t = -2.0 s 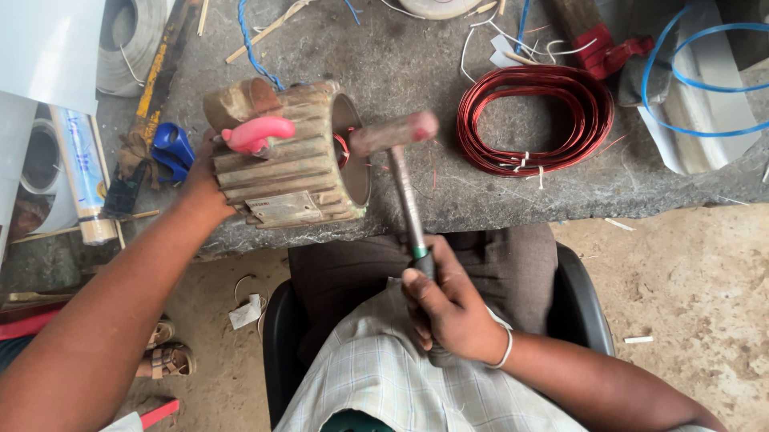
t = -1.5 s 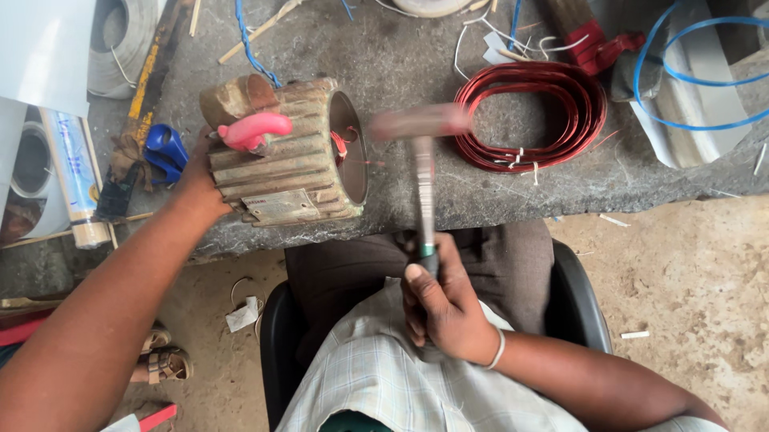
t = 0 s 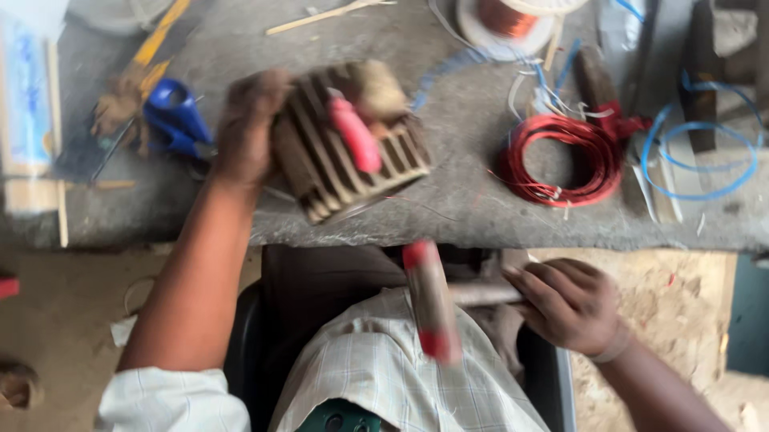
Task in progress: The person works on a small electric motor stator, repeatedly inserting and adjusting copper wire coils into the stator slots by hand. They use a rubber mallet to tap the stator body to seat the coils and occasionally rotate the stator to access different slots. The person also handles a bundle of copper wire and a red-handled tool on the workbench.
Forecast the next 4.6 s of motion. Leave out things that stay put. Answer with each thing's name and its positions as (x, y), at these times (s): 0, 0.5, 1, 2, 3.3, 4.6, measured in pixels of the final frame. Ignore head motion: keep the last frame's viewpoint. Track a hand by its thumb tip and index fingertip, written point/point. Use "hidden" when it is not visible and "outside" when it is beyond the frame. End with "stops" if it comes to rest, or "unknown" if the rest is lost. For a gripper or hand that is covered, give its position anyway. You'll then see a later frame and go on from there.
ribbed motor stator with pink handle: (348, 142) (363, 155) (371, 158) (370, 157) (372, 154) (368, 172)
red-tipped mallet: (481, 294) (452, 237) (452, 223) (465, 282) (447, 277) outside
left hand: (271, 81)/(290, 108) (315, 81)/(338, 96) (356, 116)/(365, 105) (355, 113)/(364, 109) (355, 113)/(367, 104) (354, 123)/(357, 121)
right hand: (503, 299)/(506, 262) (505, 234)/(485, 212) (504, 240)/(480, 207) (495, 283)/(486, 244) (462, 291)/(467, 265) outside

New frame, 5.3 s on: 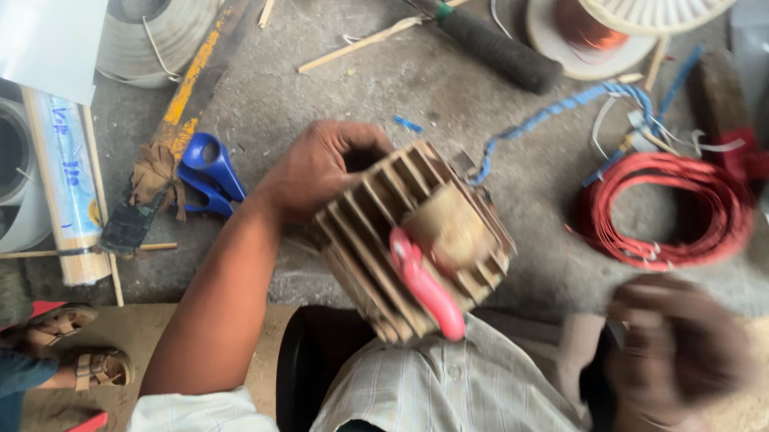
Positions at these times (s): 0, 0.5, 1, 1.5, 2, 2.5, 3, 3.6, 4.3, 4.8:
ribbed motor stator with pink handle: (415, 240) (402, 206) (404, 200) (399, 207) (395, 206) (394, 216) (389, 206) (402, 250) (385, 245) (385, 245)
left hand: (397, 180)/(398, 178) (380, 151)/(391, 159) (381, 154)/(393, 156) (376, 153)/(391, 154) (376, 157)/(388, 155) (375, 164)/(389, 157) (369, 159)/(388, 147) (352, 324)/(372, 177) outside/(539, 401) (663, 253)/(679, 211)
right hand: (649, 307)/(651, 289) (466, 300)/(446, 258) (470, 259)/(503, 247) (453, 250)/(484, 194) (458, 285)/(478, 293) (446, 285)/(443, 262) (434, 279)/(430, 253) outside outside outside

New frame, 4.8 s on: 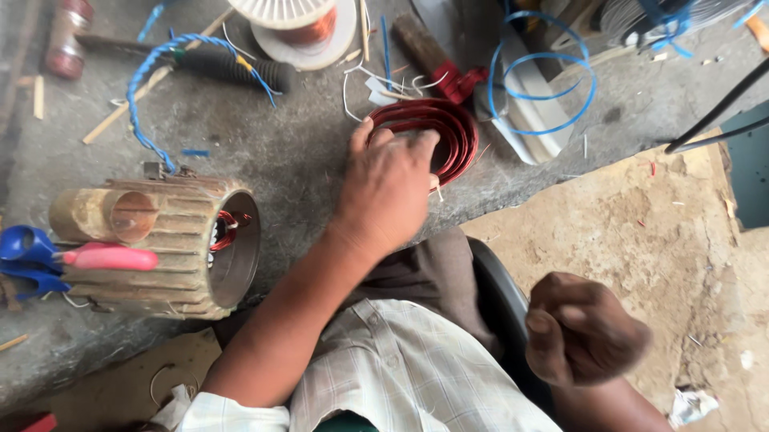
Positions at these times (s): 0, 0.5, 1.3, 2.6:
small red copper wire coil: (421, 142) (433, 159) (356, 214) (353, 255)
left hand: (435, 171)/(433, 134) (426, 198)/(433, 184) (312, 275)/(345, 292) (309, 282)/(326, 324)
right hand: (537, 309)/(563, 302) (400, 216)/(407, 195) (371, 251)/(364, 235) (363, 283)/(366, 283)

